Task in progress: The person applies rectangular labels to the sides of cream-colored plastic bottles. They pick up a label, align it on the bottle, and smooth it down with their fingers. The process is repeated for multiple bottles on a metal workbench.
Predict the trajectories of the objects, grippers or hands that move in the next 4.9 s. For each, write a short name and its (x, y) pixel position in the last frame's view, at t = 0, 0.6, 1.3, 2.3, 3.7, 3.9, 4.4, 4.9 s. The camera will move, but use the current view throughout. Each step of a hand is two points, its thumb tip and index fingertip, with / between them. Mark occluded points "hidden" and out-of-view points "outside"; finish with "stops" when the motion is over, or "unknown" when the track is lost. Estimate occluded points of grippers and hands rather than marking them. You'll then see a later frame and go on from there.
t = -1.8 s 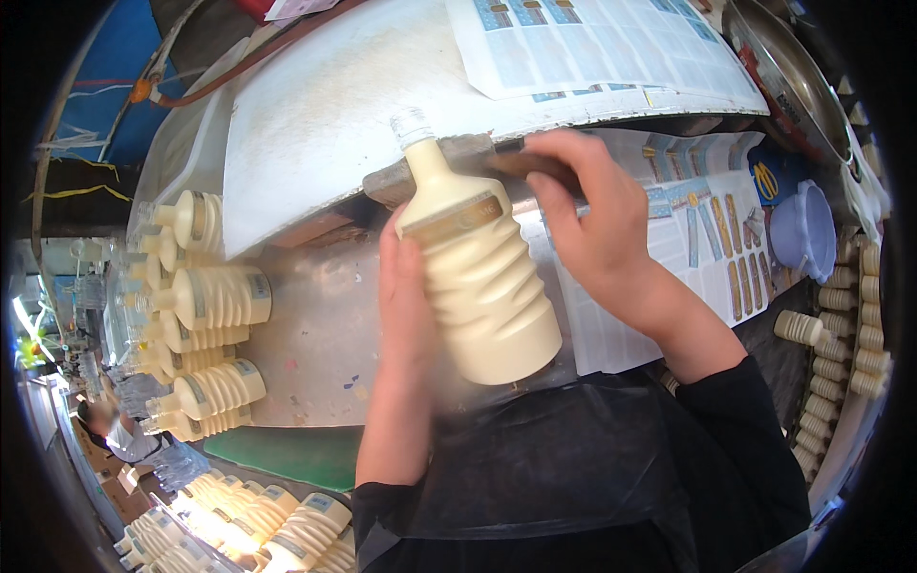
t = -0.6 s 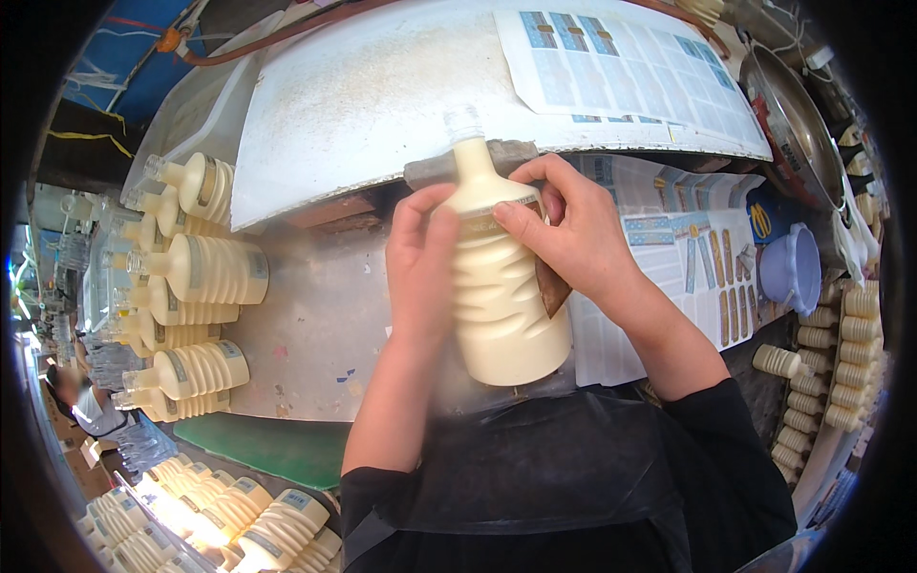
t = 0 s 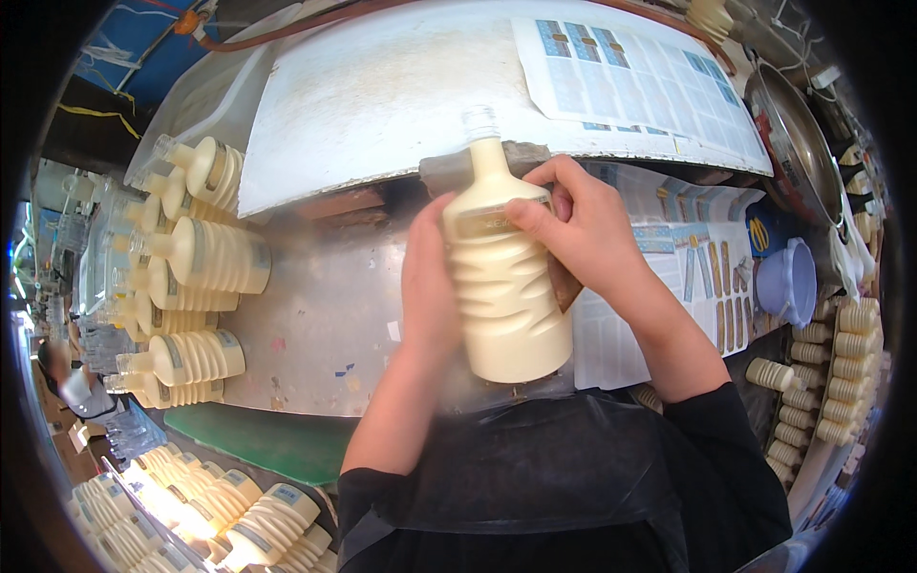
cream ribbed bottle with gold band: (506, 269) (514, 273) (510, 273) (513, 273) (522, 280) (510, 283) (509, 280) (515, 274)
brown scraper card: (565, 282) (577, 273) (572, 283) (491, 260) (532, 152) (477, 154) (488, 158) (506, 150)
left hand: (441, 218)/(445, 198) (485, 236)/(448, 197) (439, 207)/(457, 202) (432, 211)/(459, 199) (463, 214)/(466, 201) (442, 210)/(466, 196) (433, 210)/(471, 200) (465, 215)/(457, 201)
right hand: (508, 212)/(535, 193) (524, 207)/(529, 192) (517, 215)/(529, 195) (531, 294)/(512, 277) (548, 163)/(543, 117) (504, 179)/(488, 129) (503, 183)/(497, 128) (522, 176)/(518, 120)

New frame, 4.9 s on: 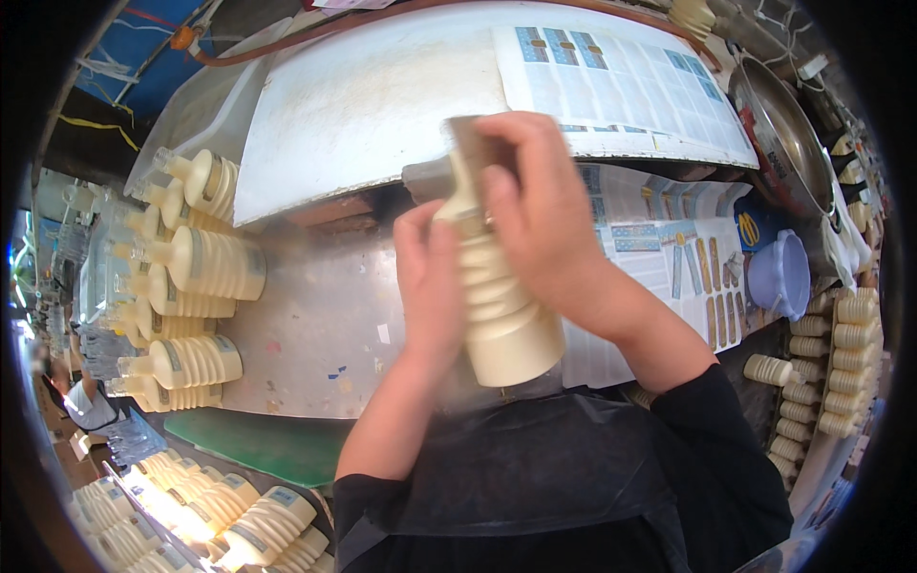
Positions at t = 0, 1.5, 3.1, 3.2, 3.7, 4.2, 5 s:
cream ribbed bottle with gold band: (497, 275) (491, 268) (478, 271) (479, 272) (482, 268) (484, 272) (483, 261)
brown scraper card: (480, 155) (535, 168) (544, 202) (553, 196) (601, 116) (638, 231) hidden
blue label with gold emblem: (589, 49) (589, 49) (589, 49) (589, 49) (590, 49) (613, 82) (645, 125)
left hand: (446, 219)/(441, 206) (497, 281)/(416, 213) (412, 208)/(442, 204) (407, 216)/(437, 209) (454, 296)/(422, 247) (456, 300)/(423, 251) (468, 338)/(424, 287)
right hand: (497, 179)/(490, 125) (539, 181)/(543, 133) (553, 196)/(557, 169) (570, 182)/(566, 162) (602, 73)/(595, 70) (640, 164)/(629, 137) (646, 165)/(647, 143)

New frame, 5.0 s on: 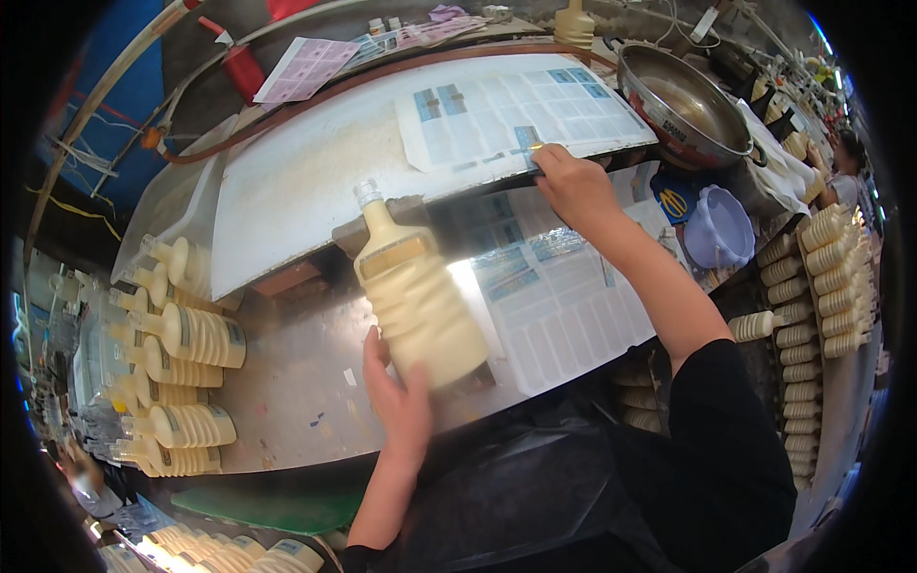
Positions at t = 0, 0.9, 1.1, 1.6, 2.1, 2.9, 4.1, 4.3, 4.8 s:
brown scraper card: hidden (520, 362) (528, 369) (517, 384) (519, 379) (516, 382) (512, 385) (521, 384) (530, 385)
blue label with gold emblem: (529, 145) (441, 358) stops
right hand: (543, 179)/(539, 160) (506, 342)/(474, 347) (513, 339)/(477, 346) (465, 343)/(463, 317) (465, 338)/(464, 320) (469, 332)/(460, 312) (470, 331)/(460, 313) (475, 330)/(461, 314) (495, 329)/(473, 313)

